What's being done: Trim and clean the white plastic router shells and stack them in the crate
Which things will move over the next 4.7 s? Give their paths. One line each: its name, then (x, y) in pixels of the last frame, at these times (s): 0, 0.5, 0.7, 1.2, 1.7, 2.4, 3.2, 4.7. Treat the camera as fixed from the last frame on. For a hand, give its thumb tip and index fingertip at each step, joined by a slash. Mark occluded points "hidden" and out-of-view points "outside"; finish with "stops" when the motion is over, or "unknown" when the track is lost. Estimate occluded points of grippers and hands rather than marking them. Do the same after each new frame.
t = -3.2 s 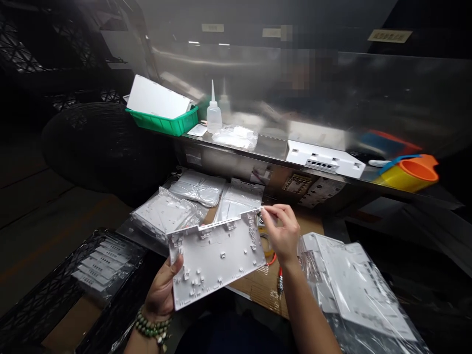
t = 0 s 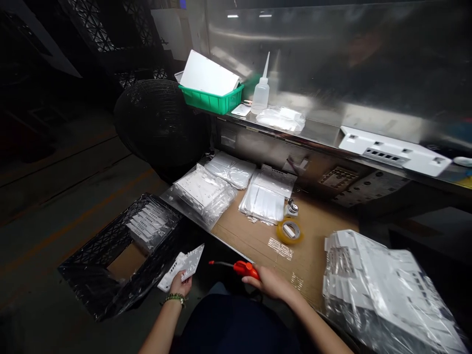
white plastic router shell: (182, 267) (175, 261) (190, 260) (234, 256) (311, 260) (314, 260) (281, 224) (391, 257)
red air blow gun: (245, 269) (262, 271) (312, 248) (306, 244) stops
clear plastic bag: (266, 196) (266, 196) (266, 196) (266, 196) (266, 196) (268, 195) (268, 191) (413, 300)
left hand: (184, 261)/(186, 261) (178, 274)/(177, 269) unknown
right hand: (243, 281)/(249, 279) (263, 277)/(263, 279) (309, 244)/(299, 249) (289, 249)/(288, 246) (362, 299)/(347, 287) (344, 285)/(339, 277) (290, 236)/(291, 232) outside

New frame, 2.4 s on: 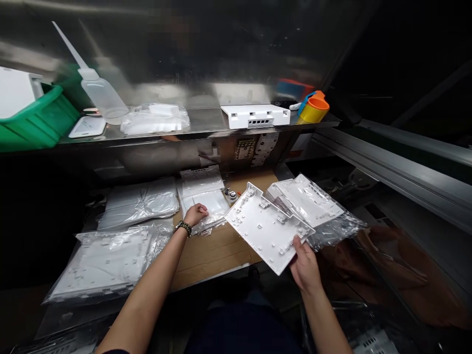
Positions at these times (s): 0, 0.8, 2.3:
white plastic router shell: (268, 227) (232, 219) (300, 190)
clear plastic bag: (205, 202) (202, 198) (318, 212)
left hand: (209, 210)/(207, 210) (204, 209)/(214, 191) (335, 283)/(347, 275)
right hand: (294, 237)/(288, 229) (244, 231)/(242, 223) (348, 212)/(344, 197)

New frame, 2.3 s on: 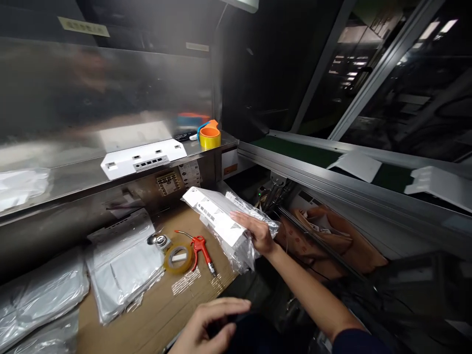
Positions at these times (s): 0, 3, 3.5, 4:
white plastic router shell: (215, 216) (225, 217) (227, 228) (242, 211)
clear plastic bag: (229, 236) (232, 229) (236, 241) (254, 222)
stack of bagged router shells: (254, 224) outside hidden hidden
stack of bagged router shells: (227, 210) (227, 210) (239, 229) (243, 224)
right hand: (241, 232)/(231, 220) (368, 352)/outside (251, 233)/(247, 223) (243, 212)/(246, 209)

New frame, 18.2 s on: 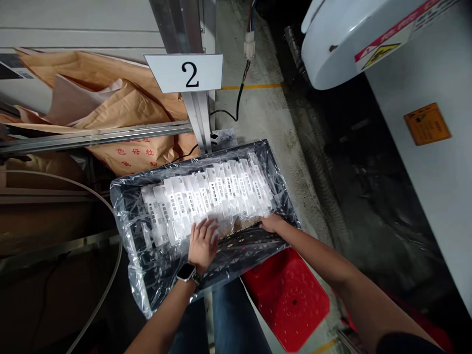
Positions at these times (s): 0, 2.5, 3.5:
left hand: (218, 235)/(221, 226) (206, 245)/(202, 247) (182, 243)/(162, 229)

